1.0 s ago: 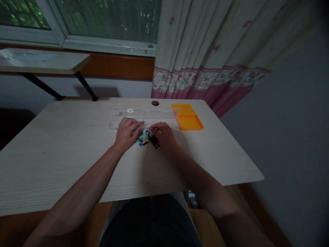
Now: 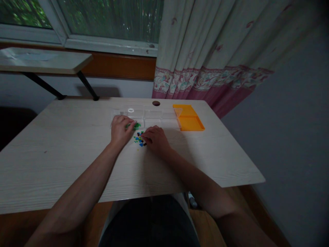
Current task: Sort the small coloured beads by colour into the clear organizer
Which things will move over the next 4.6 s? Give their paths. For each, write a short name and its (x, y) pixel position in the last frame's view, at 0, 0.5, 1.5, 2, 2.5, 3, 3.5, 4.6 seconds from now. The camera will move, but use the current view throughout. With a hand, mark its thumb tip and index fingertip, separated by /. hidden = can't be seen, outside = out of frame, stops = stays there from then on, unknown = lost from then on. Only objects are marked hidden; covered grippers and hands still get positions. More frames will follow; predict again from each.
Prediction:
left hand: (136, 122)/(136, 123) (133, 121)/(134, 120) (145, 132)/(149, 126) (145, 131)/(148, 128) (134, 120)/(134, 122) (133, 119)/(132, 122) (133, 119)/(133, 122) (138, 125)/(141, 121)
right hand: (143, 137)/(141, 136) (142, 140)/(141, 139) (149, 128)/(147, 129) (148, 128)/(146, 130) (149, 133)/(148, 134) (147, 134)/(147, 134) (146, 131)/(147, 134) (145, 125)/(144, 126)

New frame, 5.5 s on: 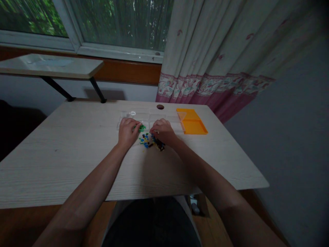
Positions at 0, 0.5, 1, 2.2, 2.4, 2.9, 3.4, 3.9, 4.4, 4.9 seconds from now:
left hand: (142, 124)/(142, 125) (139, 123)/(139, 125) (143, 126)/(144, 124) (141, 124)/(140, 124) (139, 124)/(139, 124) (138, 123)/(137, 124) (142, 125)/(142, 125) (146, 129)/(148, 126) (147, 128)/(148, 127) (140, 123)/(141, 123)
right hand: (151, 131)/(151, 131) (150, 132)/(151, 134) (150, 130)/(151, 130) (149, 134)/(148, 134) (149, 134)/(149, 135) (148, 134)/(148, 135) (148, 133)/(149, 134) (149, 125)/(150, 127) (149, 126)/(149, 127) (146, 137)/(145, 136)

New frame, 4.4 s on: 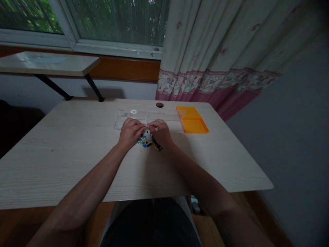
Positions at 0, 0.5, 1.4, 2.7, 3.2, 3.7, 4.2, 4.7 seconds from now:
left hand: (145, 127)/(146, 126) (138, 122)/(139, 122) (140, 124)/(142, 121) (137, 123)/(138, 123) (138, 124)/(138, 124) stops
right hand: (147, 125)/(147, 126) (144, 136)/(144, 136) (147, 128)/(147, 130) (143, 141)/(142, 141) (141, 141)/(141, 141) (147, 136)/(146, 136) (147, 137)/(147, 137) (147, 134)/(147, 134)

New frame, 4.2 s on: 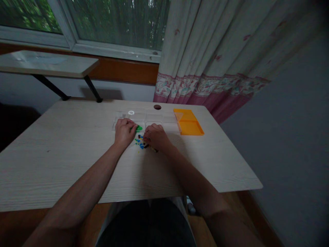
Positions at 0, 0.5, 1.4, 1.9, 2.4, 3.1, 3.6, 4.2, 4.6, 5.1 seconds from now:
left hand: (137, 125)/(137, 126) (138, 126)/(138, 126) (145, 132)/(146, 130) (134, 123)/(135, 122) (133, 123)/(135, 120) (135, 123)/(137, 122) (143, 130)/(146, 126) (145, 131)/(146, 129) (144, 130)/(146, 127) (137, 124)/(137, 124)
right hand: (144, 139)/(145, 139) (144, 136)/(144, 136) (147, 128)/(146, 131) (150, 127)/(148, 129) (139, 142)/(137, 142) (139, 143)/(139, 142) (148, 128)/(147, 130) (147, 128)/(147, 129) (150, 126)/(147, 128) (160, 121)/(157, 122)

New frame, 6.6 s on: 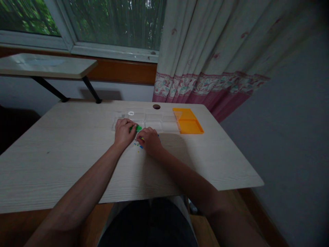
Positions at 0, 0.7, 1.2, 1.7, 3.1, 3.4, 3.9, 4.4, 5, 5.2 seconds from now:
left hand: (136, 126)/(137, 125) (144, 130)/(144, 127) (139, 127)/(141, 125) (135, 126)/(136, 124) (144, 131)/(144, 129) (143, 130)/(145, 129) (135, 126)/(138, 123) (133, 124)/(137, 122) (137, 127)/(140, 125) (143, 131)/(145, 128)
right hand: (137, 138)/(138, 138) (146, 126)/(145, 128) (146, 127)/(144, 129) (138, 142)/(137, 139) (145, 128)/(145, 129) (145, 128)/(144, 129) (146, 129)/(144, 130) (141, 139)/(141, 139) (141, 137)/(141, 138) (145, 129)/(145, 131)

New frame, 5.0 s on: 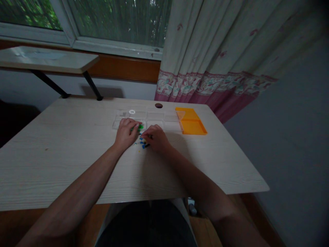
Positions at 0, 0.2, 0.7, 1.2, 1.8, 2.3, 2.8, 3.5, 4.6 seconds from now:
pile of small mixed-colour beads: (144, 142) (144, 142) (144, 142) (144, 142) (159, 138) (145, 139) (154, 140) stops
left hand: (139, 125)/(142, 124) (145, 130)/(147, 127) (144, 130)/(146, 127) (139, 125)/(139, 125) (137, 123)/(138, 123) (136, 123)/(139, 122) (146, 136)/(148, 134) (148, 145)/(148, 142) (148, 144)/(148, 143)
right hand: (142, 136)/(142, 137) (146, 129)/(146, 130) (147, 127)/(146, 129) (151, 125)/(150, 127) (132, 152)/(135, 140) (141, 140)/(142, 138) (159, 135)/(155, 136) (157, 136)/(153, 135) (154, 140)/(153, 137)

